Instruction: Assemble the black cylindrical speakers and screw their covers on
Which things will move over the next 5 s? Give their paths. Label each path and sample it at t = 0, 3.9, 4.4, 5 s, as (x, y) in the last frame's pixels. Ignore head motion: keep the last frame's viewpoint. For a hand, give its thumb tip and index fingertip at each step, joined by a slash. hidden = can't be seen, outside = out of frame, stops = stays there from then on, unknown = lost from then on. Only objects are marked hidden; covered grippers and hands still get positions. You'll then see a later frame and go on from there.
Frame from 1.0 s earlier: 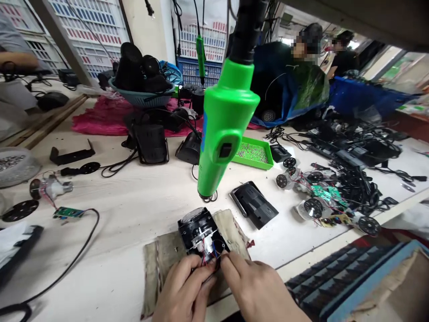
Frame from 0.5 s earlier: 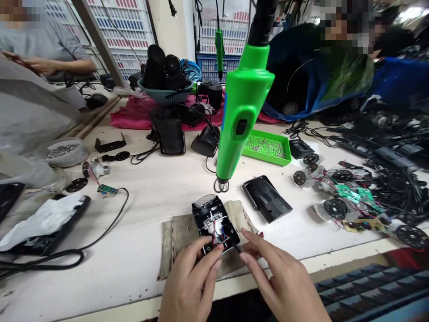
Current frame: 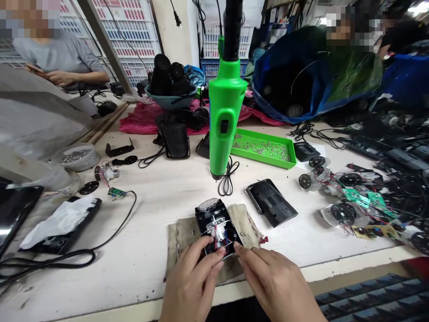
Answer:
black cylindrical speaker body with cord: (218, 228) (212, 251) (211, 251) (217, 249)
black curved speaker cover: (271, 202) (225, 242) (220, 242) (224, 241)
left hand: (213, 263)/(222, 253) (176, 249)/(214, 223) (215, 253)/(205, 225) (223, 248)/(211, 227)
right hand: (245, 259)/(233, 247) (229, 278)/(241, 234) (222, 287)/(237, 240) (234, 285)/(243, 240)

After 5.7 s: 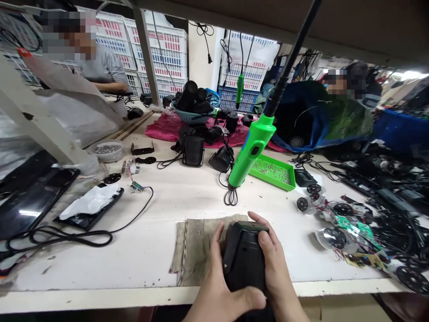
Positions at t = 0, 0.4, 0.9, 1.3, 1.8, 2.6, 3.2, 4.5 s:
black cylindrical speaker body with cord: (244, 261) (210, 237) (196, 231) (215, 247) (226, 252) (221, 248) (229, 250) (230, 251)
black curved speaker cover: (247, 262) (211, 235) (194, 225) (216, 245) (228, 250) (223, 248) (229, 249) (233, 249)
green electric screwdriver: (252, 150) (252, 150) (252, 150) (252, 150) (252, 150) (301, 179) outside (316, 259)
left hand: (266, 288)/(221, 222) (203, 237)/(218, 226) (183, 222)/(210, 219) (214, 245)/(206, 225) (236, 261)/(219, 228) (224, 248)/(215, 226) (238, 251)/(220, 227) (244, 260)/(228, 225)
right hand: (258, 230)/(250, 217) (270, 258)/(246, 236) (297, 303)/(273, 275) (238, 246)/(236, 219) (245, 235)/(235, 219) (332, 178)/(278, 168) outside/(351, 191) (344, 253)/(300, 207)

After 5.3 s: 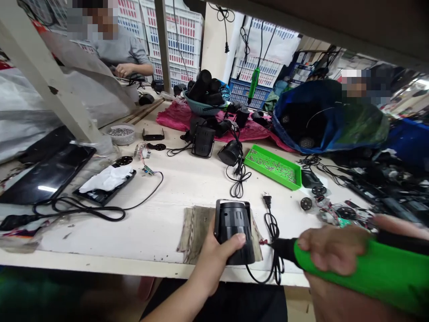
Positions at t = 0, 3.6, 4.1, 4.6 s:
green electric screwdriver: (369, 273) (284, 170) (283, 167) (259, 182)
right hand: outside/(378, 226) (286, 214)/(287, 200) (276, 216)/(283, 200) (256, 233)/(253, 214)

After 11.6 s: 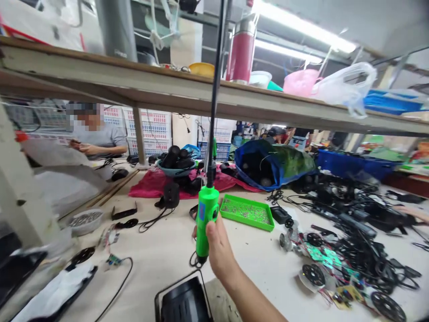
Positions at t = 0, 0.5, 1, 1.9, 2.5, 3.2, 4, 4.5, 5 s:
green electric screwdriver: (206, 221) (247, 230) (275, 237) (281, 247) (275, 249) (307, 255) (260, 251) (313, 292) (290, 280)
black cylindrical speaker with bracket: hidden hidden (200, 319) outside outside outside (210, 316) (208, 308) (205, 311)
right hand: (212, 219)/(198, 205) (262, 217)/(232, 214) (252, 249)/(251, 233) (267, 264)/(256, 233) (261, 266)/(244, 237) (315, 271)/(273, 229) (239, 270)/(225, 250) (318, 317)/(270, 254) (271, 303)/(252, 271)

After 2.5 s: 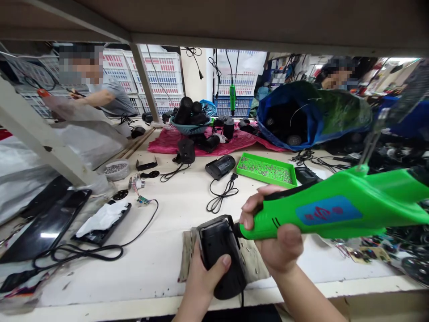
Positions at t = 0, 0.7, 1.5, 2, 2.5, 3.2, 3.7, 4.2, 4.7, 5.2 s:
green electric screwdriver: (322, 211) (393, 227) (295, 211) (403, 283) (337, 250) (310, 296) (302, 285) (284, 281) (339, 293) (312, 277)
black cylindrical speaker with bracket: (221, 258) (220, 259) (222, 251) (221, 245) (218, 246) (218, 240) (218, 242) stops
left hand: (228, 249)/(215, 232) (222, 247)/(211, 232) (229, 242)/(219, 228) (222, 233)/(215, 226) (221, 234)/(212, 225) (224, 234)/(217, 226) (222, 233)/(217, 228) (223, 234)/(219, 228) (221, 240)/(217, 230) (225, 237)/(218, 228)
right hand: (295, 229)/(268, 192) (413, 254)/(319, 185) (260, 229)/(241, 204) unknown

